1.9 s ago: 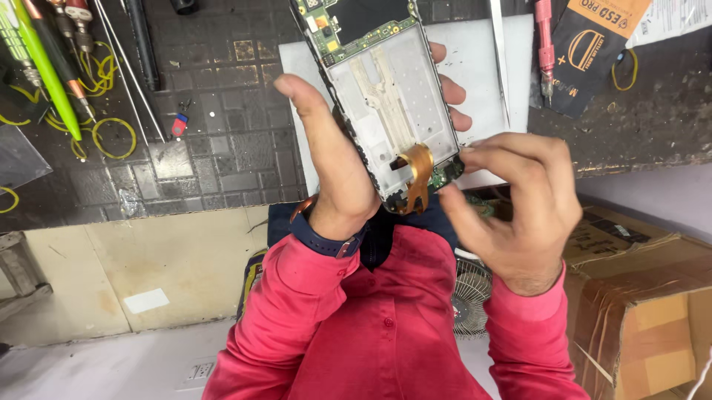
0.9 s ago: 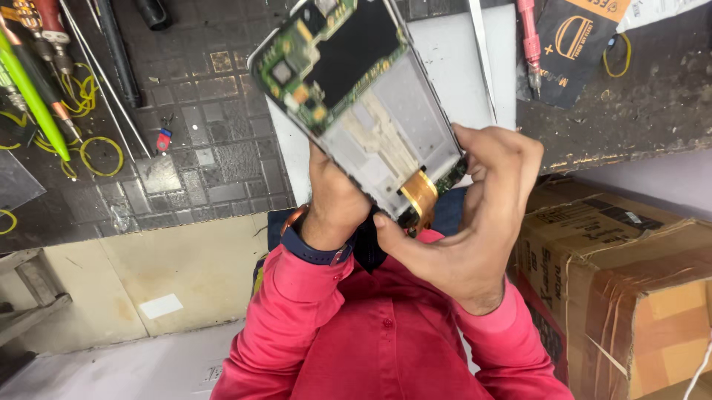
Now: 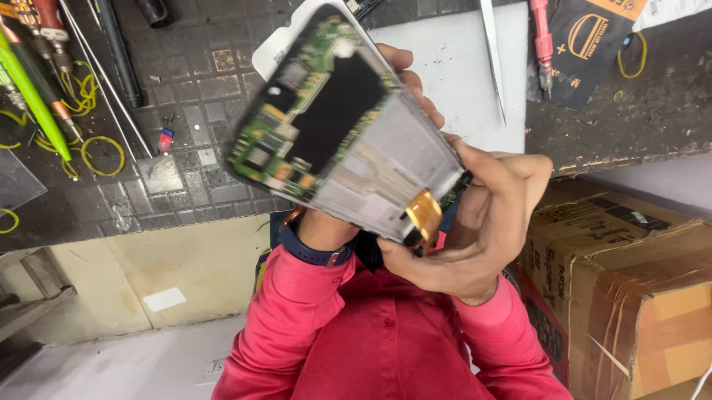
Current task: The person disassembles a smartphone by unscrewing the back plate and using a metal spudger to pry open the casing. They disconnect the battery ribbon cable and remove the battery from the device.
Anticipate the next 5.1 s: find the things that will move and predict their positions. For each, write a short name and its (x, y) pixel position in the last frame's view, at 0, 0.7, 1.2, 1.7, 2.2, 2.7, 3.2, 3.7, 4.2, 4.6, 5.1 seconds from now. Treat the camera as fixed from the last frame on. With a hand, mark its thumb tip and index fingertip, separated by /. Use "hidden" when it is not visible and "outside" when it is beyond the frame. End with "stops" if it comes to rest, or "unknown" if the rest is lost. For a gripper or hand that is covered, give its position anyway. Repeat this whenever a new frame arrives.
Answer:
opened smartphone with exposed circuit board: (356, 144) (343, 104) (341, 108) (339, 113) (342, 120) (344, 120) (341, 112) (342, 110) (344, 104) (339, 105) (346, 115)
left hand: (353, 98)/(400, 70) (289, 172)/(379, 83) (256, 141)/(386, 99) (256, 126)/(392, 108) (266, 130)/(403, 108) (270, 135)/(405, 96) (274, 119)/(392, 109) (272, 121)/(391, 105) (271, 112)/(386, 97) (294, 135)/(386, 80) (343, 117)/(377, 75)
right hand: (382, 230)/(465, 150) (371, 229)/(450, 135) (361, 250)/(456, 153) (370, 279)/(455, 161) (445, 192)/(449, 178) (433, 194)/(446, 177) (432, 191)/(447, 177) (430, 193)/(445, 178) (431, 186)/(443, 170) (368, 241)/(441, 139) (417, 213)/(433, 145)

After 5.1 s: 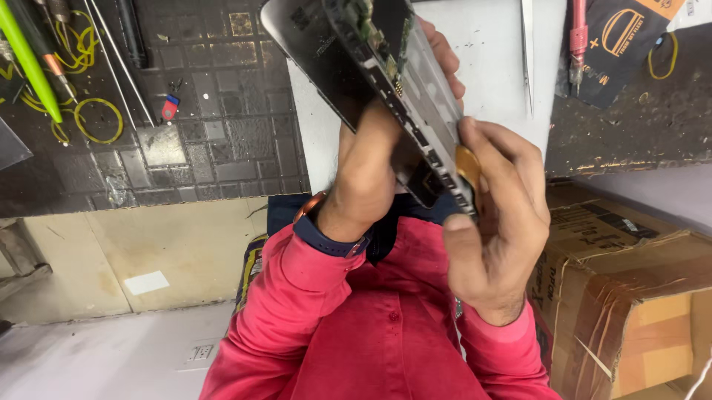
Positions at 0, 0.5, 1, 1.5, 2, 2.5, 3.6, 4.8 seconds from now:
opened smartphone with exposed circuit board: (389, 89) (396, 79) (373, 73) (375, 89) (374, 89) (376, 92) (376, 97) (385, 73)
left hand: (391, 90)/(425, 48) (413, 116)/(421, 41) (297, 78)/(400, 34) (307, 89)/(418, 45) (306, 90)/(426, 44) (306, 87)/(416, 53) (301, 98)/(421, 51) (304, 73)/(428, 48)
right hand: (456, 201)/(477, 130) (473, 202)/(492, 126) (424, 194)/(475, 168) (441, 185)/(463, 186) (434, 176)/(460, 189) (434, 182)/(457, 191) (425, 197)/(453, 193) (427, 178)/(463, 163)

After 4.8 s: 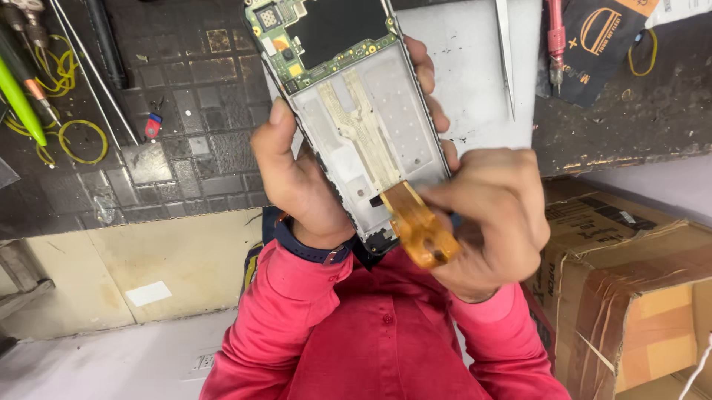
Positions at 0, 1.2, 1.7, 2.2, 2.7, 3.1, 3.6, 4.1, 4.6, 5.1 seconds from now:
opened smartphone with exposed circuit board: (350, 97) (341, 78) (352, 80) (360, 90) (368, 93) (370, 97) stops
metal tweezers: (505, 42) (600, 174) (472, 184) (449, 119) (580, 198) (575, 207) (566, 222) (553, 178) (546, 189) (555, 206)
left hand: (269, 103)/(393, 69) (282, 100)/(379, 30) (348, 179)/(388, 32) (402, 159)/(409, 33) (381, 127)/(421, 51) (383, 127)/(426, 58) (390, 135)/(431, 66) (377, 134)/(426, 74) (385, 138)/(424, 70) (378, 143)/(425, 68)
right hand: (402, 196)/(434, 181) (496, 200)/(529, 171) (433, 184)/(443, 182) (429, 161)/(430, 151) (538, 203)/(544, 189) (520, 209)/(532, 201) (492, 218)/(507, 209) (500, 198)/(498, 202) (506, 200)/(508, 193) (522, 214)/(528, 197)

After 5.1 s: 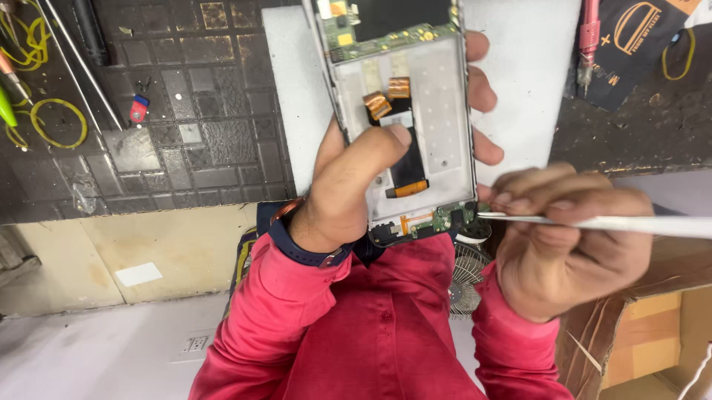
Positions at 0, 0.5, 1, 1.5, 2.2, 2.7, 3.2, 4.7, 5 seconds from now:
opened smartphone with exposed circuit board: (398, 83) (337, 111) (337, 145) (337, 185) (327, 186) (331, 188) (321, 183) (312, 135) (330, 161)
metal tweezers: (601, 223) (577, 267) (547, 253) (512, 246) (523, 230) (524, 254) (503, 252) (578, 268) (585, 255)
left hand: (401, 136)/(461, 49) (400, 186)/(398, 66) (420, 196)/(398, 112) (408, 181)/(366, 113) (377, 174)/(350, 129) (373, 179)/(348, 120) (411, 188)/(360, 123) (396, 173)/(357, 59) (421, 185)/(391, 81)
right hand: (557, 227)/(561, 205) (518, 224)/(552, 233) (502, 202)/(542, 218) (488, 203)/(518, 226) (501, 208)/(519, 215) (502, 218)/(532, 235) (480, 219)/(512, 241) (581, 262)/(561, 238) (519, 192)/(513, 188)

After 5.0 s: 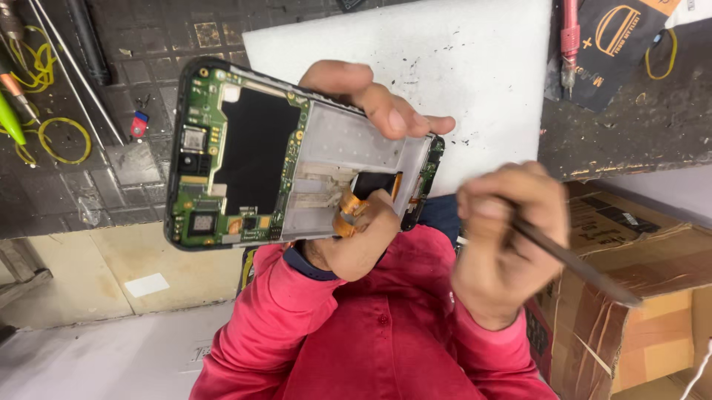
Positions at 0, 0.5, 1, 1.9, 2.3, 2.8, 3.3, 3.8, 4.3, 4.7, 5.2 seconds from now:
opened smartphone with exposed circuit board: (311, 167) (320, 178) (310, 173) (318, 175) (312, 158) (314, 150) (304, 148) (314, 150) (319, 157) (325, 151) (311, 143)
metal tweezers: (551, 247) (489, 235) (513, 184) (489, 188) (464, 246) (480, 197) (502, 231) (470, 182) (456, 212) (428, 200) (530, 178)
left hand: (398, 187)/(361, 94) (396, 192)/(377, 111) (397, 197)/(372, 115) (396, 196)/(372, 118) (386, 199)/(372, 114) (382, 198)/(373, 104) (380, 193)/(367, 103) (391, 187)/(376, 107) (385, 198)/(377, 104) (426, 180)/(386, 105) (381, 191)/(366, 104)
right hand: (487, 190)/(484, 187) (435, 176)/(443, 177) (448, 177)/(453, 175) (439, 174)/(443, 177) (433, 182)/(443, 177) (443, 173)/(446, 182) (430, 192)/(448, 177) (433, 180)/(442, 174) (434, 184)/(444, 171) (421, 194)/(437, 170) (455, 173)/(466, 159)

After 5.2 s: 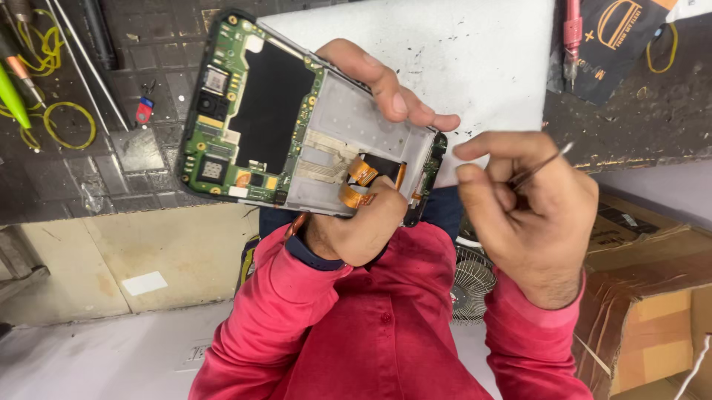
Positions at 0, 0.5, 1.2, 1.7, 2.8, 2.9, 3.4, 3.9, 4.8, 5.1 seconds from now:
opened smartphone with exposed circuit board: (317, 133) (332, 138) (321, 127) (307, 118) (302, 124) (304, 125) (299, 126) (296, 122) (292, 120) (299, 112)
metal tweezers: (534, 170) (430, 205) (452, 176) (604, 109) (554, 208) (539, 214) (510, 194) (569, 231) (557, 260) (560, 194)
left hand: (386, 183)/(373, 93) (432, 181)/(393, 97) (417, 168)/(388, 91) (376, 176)/(357, 81) (361, 186)/(340, 90) (357, 189)/(334, 86) (347, 186)/(323, 93) (357, 187)/(349, 47) (358, 189)/(356, 53) (342, 188)/(359, 51)
right hand: (459, 166)/(471, 151) (435, 181)/(441, 162) (435, 172)/(460, 155) (535, 135)/(526, 131) (510, 193)/(535, 187) (500, 202)/(525, 195) (499, 191)/(507, 186) (547, 225)/(572, 202) (495, 213)/(544, 213) (512, 193)/(531, 182)

